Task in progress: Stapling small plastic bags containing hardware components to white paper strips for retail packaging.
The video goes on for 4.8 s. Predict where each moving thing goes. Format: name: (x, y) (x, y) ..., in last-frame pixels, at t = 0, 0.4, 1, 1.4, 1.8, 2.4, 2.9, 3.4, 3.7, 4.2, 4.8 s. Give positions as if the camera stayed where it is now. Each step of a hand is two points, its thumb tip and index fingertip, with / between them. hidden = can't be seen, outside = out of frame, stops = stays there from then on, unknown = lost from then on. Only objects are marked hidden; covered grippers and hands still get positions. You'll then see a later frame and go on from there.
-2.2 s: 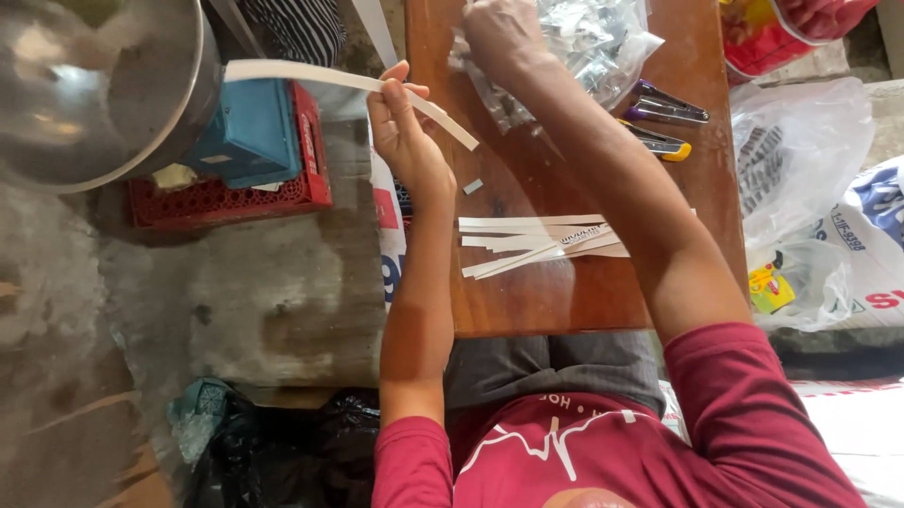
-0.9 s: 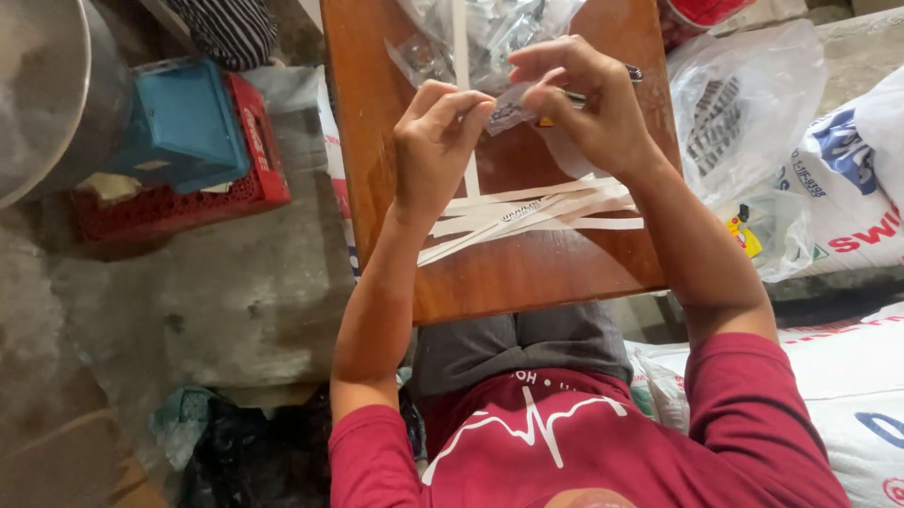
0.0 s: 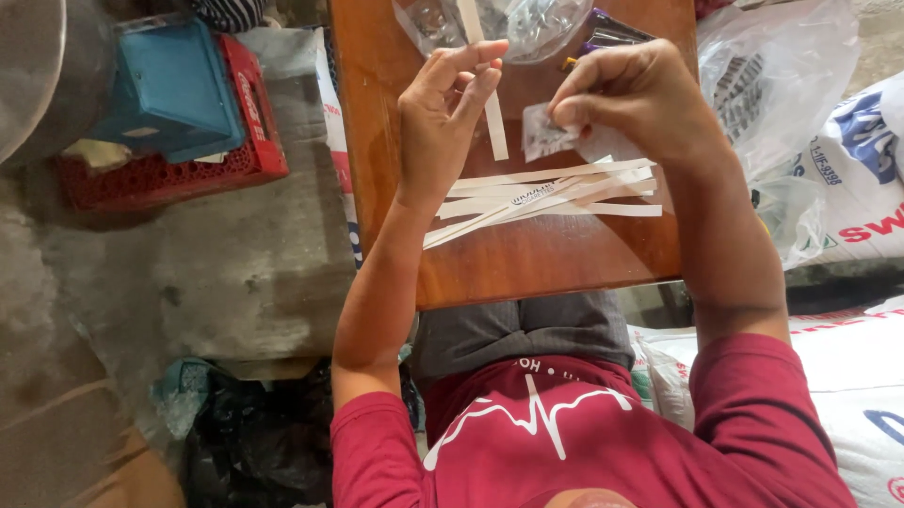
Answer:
white paper strip: (473, 31) (477, 33) (524, 45) (538, 46) (535, 49) (529, 43) (527, 47) (526, 56) (529, 57) (537, 57) (535, 50)
small clear bag of hardware: (548, 131) (508, 155) (530, 130) (540, 128) (539, 132) (536, 129) (540, 136) (537, 144) (534, 146) (533, 138) (537, 137)
left hand: (493, 71)/(501, 47) (499, 79)/(501, 53) (523, 108)/(494, 49) (527, 109)/(502, 48) (526, 115)/(512, 55) (524, 111)/(509, 59) (529, 117)/(521, 74) (523, 126)/(539, 86) (522, 125)/(534, 78) (521, 121)/(523, 120) (525, 118)/(530, 121)
right hand: (549, 112)/(555, 110) (506, 142)/(510, 142) (527, 108)/(535, 124) (534, 103)/(543, 109) (535, 104)/(543, 110) (532, 103)/(543, 106) (536, 108)/(542, 111) (535, 119)/(540, 118) (530, 123)/(543, 120) (529, 115)/(541, 117) (546, 111)/(542, 118)

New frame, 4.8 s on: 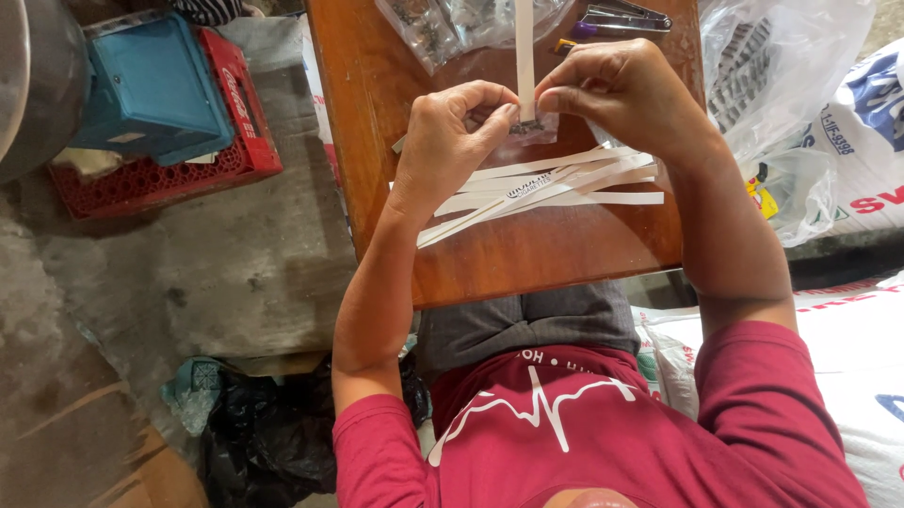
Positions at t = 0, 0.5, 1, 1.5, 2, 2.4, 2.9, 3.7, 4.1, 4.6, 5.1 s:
white paper strip: (524, 35) (521, 41) (513, 41) (499, 44) (509, 42) (565, 35) (685, 88) (627, 141) (656, 87) (639, 126) (576, 164)
small clear bag of hardware: (530, 128) (528, 126) (523, 124) (513, 120) (520, 119) (526, 121) hidden hidden (518, 100) hidden hidden
yellow stapler: (566, 44) (566, 44) (566, 44) (574, 57) (575, 78) (564, 115) (559, 108) (548, 98) (558, 95) (552, 100) (549, 108)
left hand: (517, 110)/(521, 112) (514, 106)/(516, 106) (509, 107)/(513, 104) (500, 101)/(505, 105) (510, 105)/(512, 101) (521, 108)/(521, 109) (526, 105)/(523, 103) (526, 101)/(510, 91) (532, 117)/(534, 75) (517, 97)/(528, 82) (520, 101)/(512, 102)
right hand: (538, 100)/(535, 107) (529, 98)/(539, 105) (568, 65)/(555, 59) (558, 78)/(570, 44) (561, 114)/(550, 59) (550, 134)/(544, 96) (533, 142)/(536, 97) (528, 123)/(532, 90) (531, 117)/(541, 103) (528, 124)/(532, 95) (514, 140)/(522, 103)

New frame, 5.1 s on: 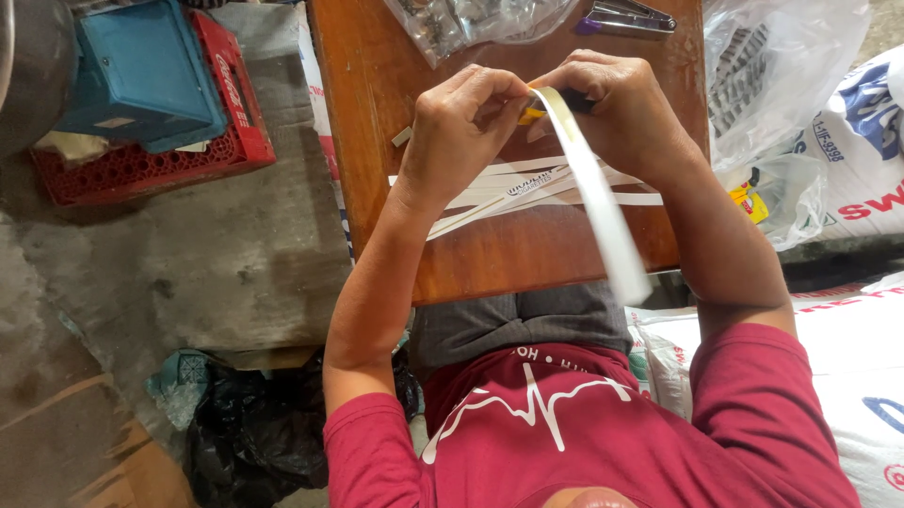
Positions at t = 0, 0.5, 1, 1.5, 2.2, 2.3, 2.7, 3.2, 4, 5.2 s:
white paper strip: (582, 162) (580, 165) (505, 38) (517, 45) (523, 46) (524, 45) (529, 43) (513, 24) (539, 31) (616, 76)
small clear bag of hardware: hidden hidden (512, 108) (518, 127) (524, 126) (524, 126) (530, 125) (529, 113) (525, 117) (523, 109)
yellow stapler: (559, 104) (554, 107) (546, 118) (557, 124) stops
purple stapler: (627, 18) (627, 18) (627, 18) (627, 18) (627, 18) (627, 18) (627, 18) (627, 18) (575, 102) (558, 100)
left hand: (528, 97)/(520, 98) (513, 101)/(514, 104) (502, 86)/(483, 73) (515, 101)/(492, 83) (515, 107)/(505, 71) (515, 104)/(502, 74) (522, 104)/(500, 81) (515, 98)/(500, 64) (515, 101)/(495, 90) (519, 91)/(513, 91)
right hand: (519, 137)/(528, 99) (519, 137)/(524, 102) (537, 151)/(548, 107) (528, 110)/(528, 110) (525, 111)/(533, 115) (525, 109)/(533, 110) (532, 88)/(541, 93) (620, 42)/(631, 29) (551, 136)/(543, 83) (543, 118)/(538, 101)

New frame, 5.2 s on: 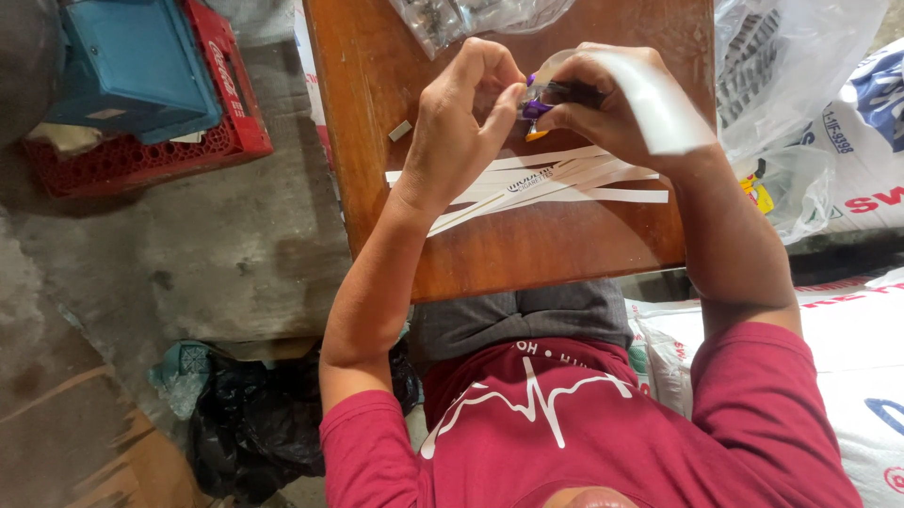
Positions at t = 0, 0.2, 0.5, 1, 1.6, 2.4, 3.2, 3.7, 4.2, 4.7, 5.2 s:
white paper strip: (621, 71) (661, 25) (650, 102) (631, 9) (519, 21) (344, 26) outside outside outside outside outside
small clear bag of hardware: (523, 104) (512, 96) (518, 93) (519, 92) (506, 109) (360, 47) (393, 47) (468, 82) (482, 91) (487, 97) (475, 98)
small clear bag of hardware: hidden hidden hidden hidden hidden hidden hidden (507, 52) (596, 86) (544, 87) (552, 89)
yellow stapler: (541, 133) (541, 133) (541, 133) (541, 133) (541, 133) (431, 109) (412, 97) stops
purple stapler: (559, 96) (559, 91) (562, 89) (566, 88) (580, 68) (636, 14) stops
left hand: (519, 86)/(512, 86) (541, 114)/(535, 53) (541, 109)/(539, 56) (545, 106)/(545, 68) (506, 69)/(510, 67) (323, 20)/(311, 2) (374, 23)/(370, 3) (456, 35)/(474, 34) (486, 50)/(500, 46) (535, 100)/(527, 66) (536, 92)/(527, 74)
right hand: (544, 113)/(539, 95) (544, 106)/(553, 91) (538, 102)/(544, 85) (539, 108)/(544, 91) (568, 96)/(562, 43) (458, 119)/(460, 89) outside (537, 70)/(538, 63) (614, 46)/(631, 29) (542, 72)/(554, 64) (533, 68)/(542, 67)

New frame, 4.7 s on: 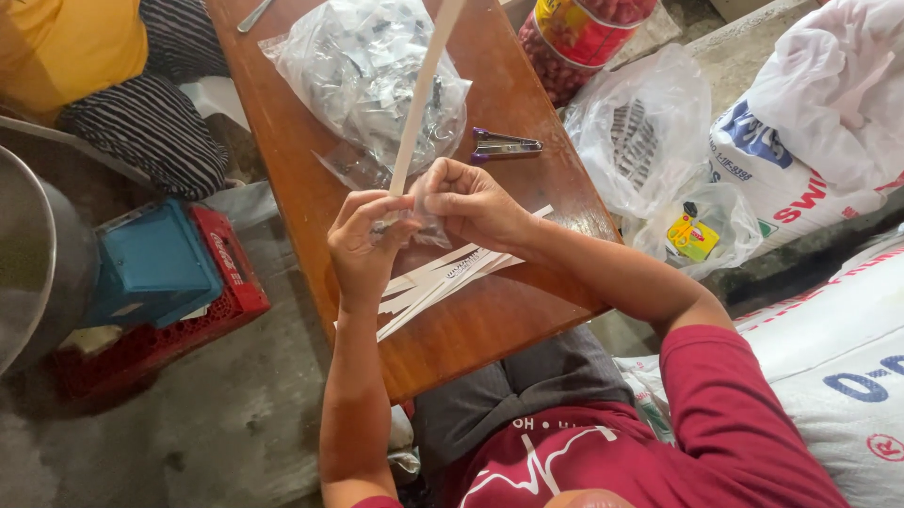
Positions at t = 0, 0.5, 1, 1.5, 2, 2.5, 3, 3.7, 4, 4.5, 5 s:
white paper strip: (424, 87) (436, 104) (413, 142) (423, 157) (416, 154) (431, 153) (426, 155) (423, 162) (420, 161) (417, 153) (414, 155)
small clear bag of hardware: (387, 226) (379, 228) (376, 235) (393, 234) (434, 223) stops
small clear bag of hardware: (428, 209) (438, 208) (426, 200) (436, 209) (443, 197) (439, 203) stops
left hand: (420, 219)/(409, 201) (420, 214)/(410, 205) (405, 213)/(402, 213) (415, 211)/(417, 204) (427, 206)/(405, 181) (406, 203)/(401, 174) (427, 211)/(429, 196) (421, 210)/(428, 200) (429, 213)/(431, 204) stops
right hand: (423, 200)/(429, 194) (420, 199)/(427, 196) (440, 172)/(417, 163) (430, 201)/(436, 203) (441, 189)/(446, 183) (435, 194)/(444, 190) (429, 199)/(442, 191) (431, 197)/(440, 195) stops

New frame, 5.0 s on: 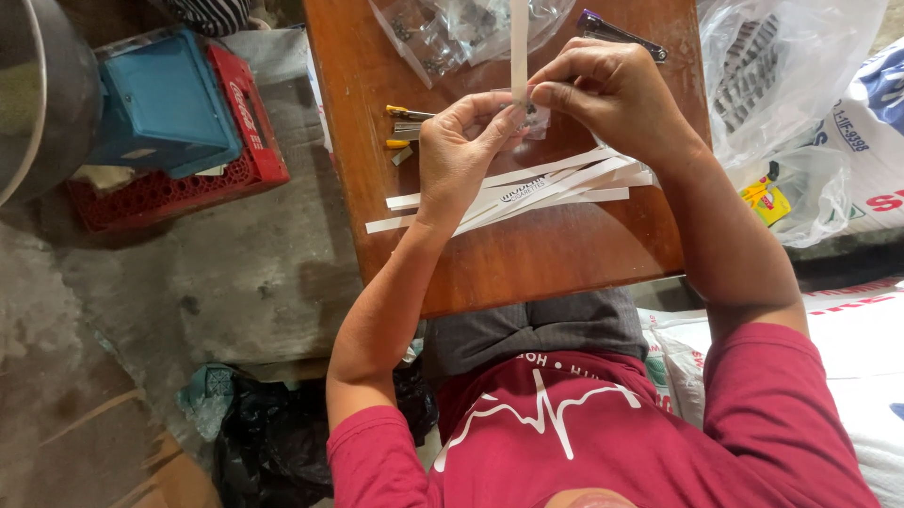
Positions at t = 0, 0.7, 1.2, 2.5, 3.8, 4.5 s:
white paper strip: (518, 31) (531, 29) (526, 22) (575, 4) (700, 84) (392, 17)
small clear bag of hardware: (531, 110) (526, 104) (522, 101) (536, 104) (510, 112) (434, 89)
purple stapler: (621, 35) (621, 35) (621, 35) (595, 97) (548, 101) (565, 77)
left hand: (520, 113)/(519, 100) (518, 107)/(525, 98) (520, 110)/(522, 105) (534, 116)/(532, 104) (523, 118)/(520, 99) (407, 75)/(403, 63)
right hand: (531, 94)/(530, 92) (524, 84)/(534, 88) (540, 63)/(536, 65) (558, 136)/(552, 70) (531, 120)/(525, 90) (574, 98)/(554, 52)

